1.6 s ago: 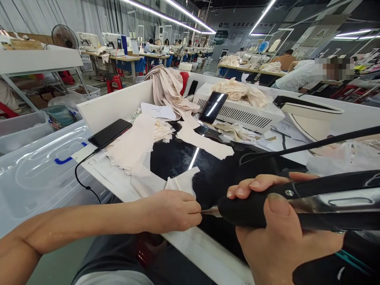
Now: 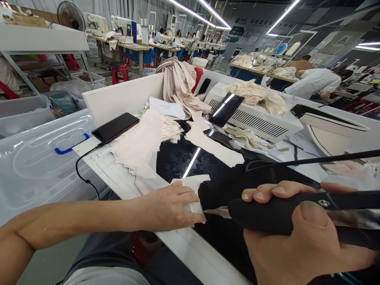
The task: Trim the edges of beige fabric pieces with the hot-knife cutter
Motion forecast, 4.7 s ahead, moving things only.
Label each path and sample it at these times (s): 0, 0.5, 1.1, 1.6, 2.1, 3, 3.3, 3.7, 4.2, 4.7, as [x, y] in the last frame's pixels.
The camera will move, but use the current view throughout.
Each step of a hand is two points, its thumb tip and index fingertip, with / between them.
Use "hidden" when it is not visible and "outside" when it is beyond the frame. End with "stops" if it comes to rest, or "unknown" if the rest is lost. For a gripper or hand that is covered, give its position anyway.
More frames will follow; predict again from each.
black hot-knife cutter: [318, 215] [319, 214] [315, 212] [308, 212] [305, 217] [303, 215] [298, 206] [294, 201] [290, 200] [297, 209]
beige fabric piece: [190, 190] [191, 193] [189, 195] [187, 194] [190, 200] [189, 202] [190, 203] [190, 203] [189, 221] [173, 222]
left hand: [191, 218]/[200, 218] [190, 221]/[201, 220] [190, 234]/[200, 222] [186, 234]/[199, 222] [191, 231]/[189, 215] [185, 222]/[189, 211] [185, 224]/[190, 212] [187, 223]/[191, 212] [187, 246]/[195, 219] [188, 201]/[189, 204]
right hand: [277, 190]/[312, 184] [282, 185]/[322, 184] [276, 182]/[310, 182] [265, 180]/[303, 182] [268, 183]/[303, 187] [263, 189]/[301, 185] [264, 183]/[299, 178] [256, 179]/[292, 174] [249, 175]/[288, 176] [255, 181]/[283, 181]

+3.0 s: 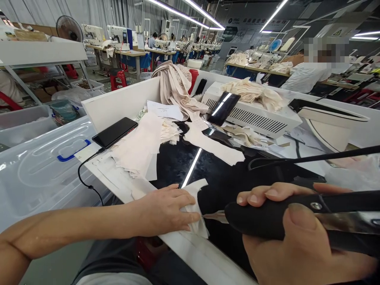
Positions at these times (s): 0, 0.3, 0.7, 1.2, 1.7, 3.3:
black hot-knife cutter: [313, 219] [307, 208] [303, 203] [298, 202] [307, 212] [297, 194]
beige fabric piece: [193, 206] [194, 207] [194, 207] [194, 226] [177, 228] [173, 226]
left hand: [190, 228]/[194, 216] [190, 230]/[195, 217] [193, 229]/[196, 217] [194, 254]/[200, 224] [192, 206]/[193, 208] [182, 216]/[188, 210]
right hand: [268, 191]/[309, 186] [269, 184]/[305, 177] [259, 180]/[298, 174] [252, 177]/[294, 176] [258, 183]/[289, 182] [254, 168]/[279, 174]

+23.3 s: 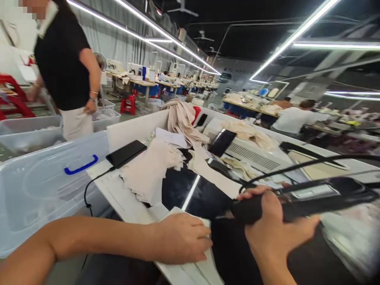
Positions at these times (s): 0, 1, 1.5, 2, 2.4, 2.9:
beige fabric piece: [193, 268] [191, 272] [190, 272] [187, 272] stops
left hand: [206, 257]/[202, 245] [203, 256]/[203, 240] [202, 258]/[202, 241] [200, 259]/[201, 238] [199, 256]/[201, 235] [199, 255]/[201, 234]

